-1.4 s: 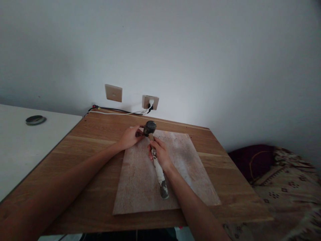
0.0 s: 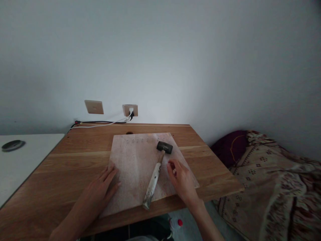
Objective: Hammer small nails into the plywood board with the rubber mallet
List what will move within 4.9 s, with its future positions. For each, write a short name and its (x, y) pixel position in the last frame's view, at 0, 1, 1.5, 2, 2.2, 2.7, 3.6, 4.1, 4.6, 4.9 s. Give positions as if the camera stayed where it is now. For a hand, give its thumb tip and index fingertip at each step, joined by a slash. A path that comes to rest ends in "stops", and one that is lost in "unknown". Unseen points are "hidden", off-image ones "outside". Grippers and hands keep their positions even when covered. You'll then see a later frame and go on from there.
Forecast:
rubber mallet with white handle: (157, 171) (189, 166) (154, 176) (161, 170) stops
plywood board: (145, 170) (176, 163) (145, 170) stops
bunch of small nails: (141, 141) (168, 139) (141, 142) (143, 141) stops
left hand: (116, 182)/(118, 172) (159, 178)/(161, 170) (119, 167)/(122, 162) (125, 142)/(129, 141) (126, 143)/(130, 143) (133, 136)/(131, 137) (139, 140)/(135, 141) (141, 142)/(140, 142) (140, 134)/(138, 138) unknown
right hand: (168, 164)/(166, 163) (220, 182)/(208, 173) (156, 187)/(150, 172) (163, 180)/(159, 168) (165, 160)/(164, 155) (166, 140)/(165, 142) (161, 128)/(160, 134) (159, 140)/(159, 141) (153, 140)/(155, 143) (155, 132)/(155, 136)

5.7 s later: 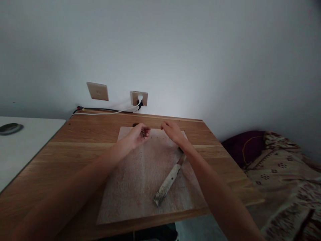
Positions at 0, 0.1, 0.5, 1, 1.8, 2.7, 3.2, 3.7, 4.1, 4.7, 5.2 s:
rubber mallet with white handle: (174, 173) (174, 173) (174, 173) (174, 173) (116, 161) (168, 177) (182, 187) (214, 182) (205, 176) (203, 167) (198, 166)
plywood board: (152, 169) (152, 169) (152, 169) (152, 169) (100, 159) (147, 171) (153, 172) stops
bunch of small nails: (144, 133) (147, 140) (149, 141) (157, 156) (104, 148) (148, 159) (160, 165) stops
left hand: (149, 125)/(150, 130) (148, 129)/(150, 132) (151, 131)/(154, 132) (154, 151)/(155, 146) (60, 190)/(74, 181) (125, 196)/(125, 181) (152, 156)/(155, 158) (168, 142)/(171, 142) (175, 141)/(178, 141) (176, 143)/(179, 137) (176, 143)/(179, 135)
right hand: (161, 125)/(159, 131) (157, 125)/(156, 131) (155, 132)/(147, 128) (201, 165)/(198, 157) (148, 175)/(149, 159) (190, 177)/(188, 167) (179, 167)/(180, 171) (203, 163)/(196, 159) (193, 159)/(191, 157) (192, 150)/(192, 156) (187, 149)/(187, 154)

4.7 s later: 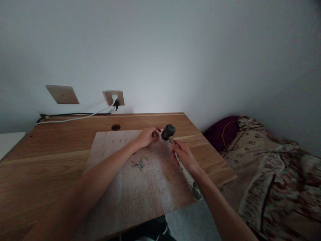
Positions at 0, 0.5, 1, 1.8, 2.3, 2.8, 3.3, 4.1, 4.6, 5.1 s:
rubber mallet with white handle: (179, 159) (176, 158) (179, 161) (177, 160) (177, 161) (170, 159) (168, 160) (164, 160) stops
left hand: (158, 139)/(161, 133) (158, 139)/(161, 131) (146, 155)/(150, 155) (151, 137)/(156, 136) (151, 138)/(154, 138) (148, 138)/(153, 128) (137, 157)/(140, 160) (144, 139)/(148, 132) (135, 165)/(140, 168) (135, 139)/(139, 141)
right hand: (170, 144)/(171, 150) (167, 144)/(167, 148) (171, 146)/(172, 152) (169, 145)/(170, 150) (168, 145)/(169, 151) (159, 144)/(161, 149) (159, 145)/(161, 150) (154, 145)/(155, 149) (154, 146)/(155, 151) (154, 146)/(156, 152)

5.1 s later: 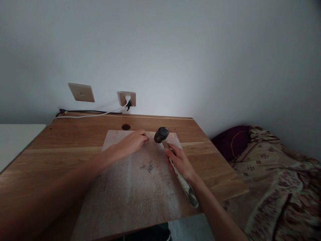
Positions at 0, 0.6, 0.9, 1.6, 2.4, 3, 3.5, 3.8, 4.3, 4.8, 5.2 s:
rubber mallet with white handle: (174, 164) (173, 163) (168, 161) (167, 162) (170, 163) (164, 162) (161, 160) (160, 161) (161, 161) (162, 162) (159, 161)
left hand: (144, 140)/(148, 142) (145, 139)/(150, 140) (146, 140)/(150, 137) (144, 144)/(148, 139) (141, 136)/(144, 137) (139, 140)/(142, 139) (140, 141)/(144, 133) (139, 141)/(143, 132) (143, 167)/(145, 164) (134, 140)/(139, 140) (134, 141)/(139, 140)
right hand: (164, 148)/(165, 154) (162, 148)/(163, 154) (158, 146)/(160, 152) (156, 148)/(158, 153) (161, 148)/(162, 153) (154, 147)/(155, 152) (151, 146)/(152, 151) (149, 148)/(149, 152) (150, 147)/(151, 152) (151, 147)/(154, 153) (149, 147)/(151, 151)

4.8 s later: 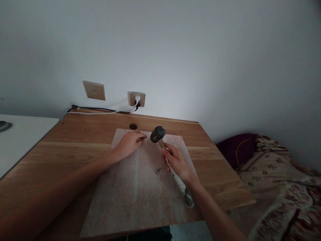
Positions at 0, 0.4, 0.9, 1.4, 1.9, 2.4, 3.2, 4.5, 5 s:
rubber mallet with white handle: (170, 164) (167, 163) (164, 160) (162, 162) (168, 161) (182, 165) (173, 164) (156, 160) (155, 161)
left hand: (141, 140)/(146, 140) (141, 141)/(146, 141) (140, 141)/(145, 138) (141, 141)/(145, 133) (147, 146)/(151, 143) (158, 172)/(158, 175) (138, 139)/(140, 140) (137, 140)/(141, 133) (138, 140)/(140, 132)
right hand: (160, 148)/(162, 154) (158, 148)/(159, 153) (153, 146)/(154, 151) (151, 149)/(150, 152) (159, 147)/(159, 150) (174, 148)/(174, 153) (164, 148)/(162, 150) (146, 145)/(144, 146) (145, 147)/(143, 148)

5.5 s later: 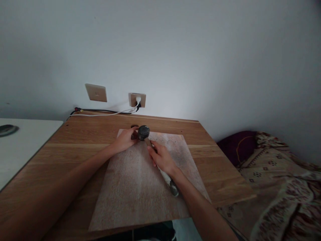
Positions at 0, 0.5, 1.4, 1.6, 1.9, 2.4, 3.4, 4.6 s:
rubber mallet with white handle: (157, 159) (177, 151) (167, 155) (165, 155) (155, 159) (153, 161) (163, 174) (200, 160)
plywood board: (148, 171) (148, 171) (148, 171) (148, 171) (148, 171) (148, 171) (151, 173) (188, 158)
left hand: (138, 140)/(141, 132) (161, 162)/(163, 162) (134, 139)/(136, 138) (134, 139)/(135, 139) (133, 139)/(137, 131) (132, 140)/(136, 131) (124, 182)/(124, 169) (186, 190)/(186, 169)
right hand: (146, 147)/(145, 149) (173, 133)/(172, 135) (161, 138)/(159, 139) (158, 140)/(156, 141) (145, 145)/(142, 144) (144, 145)/(144, 146) (179, 185)/(174, 175) (232, 183)/(222, 172)

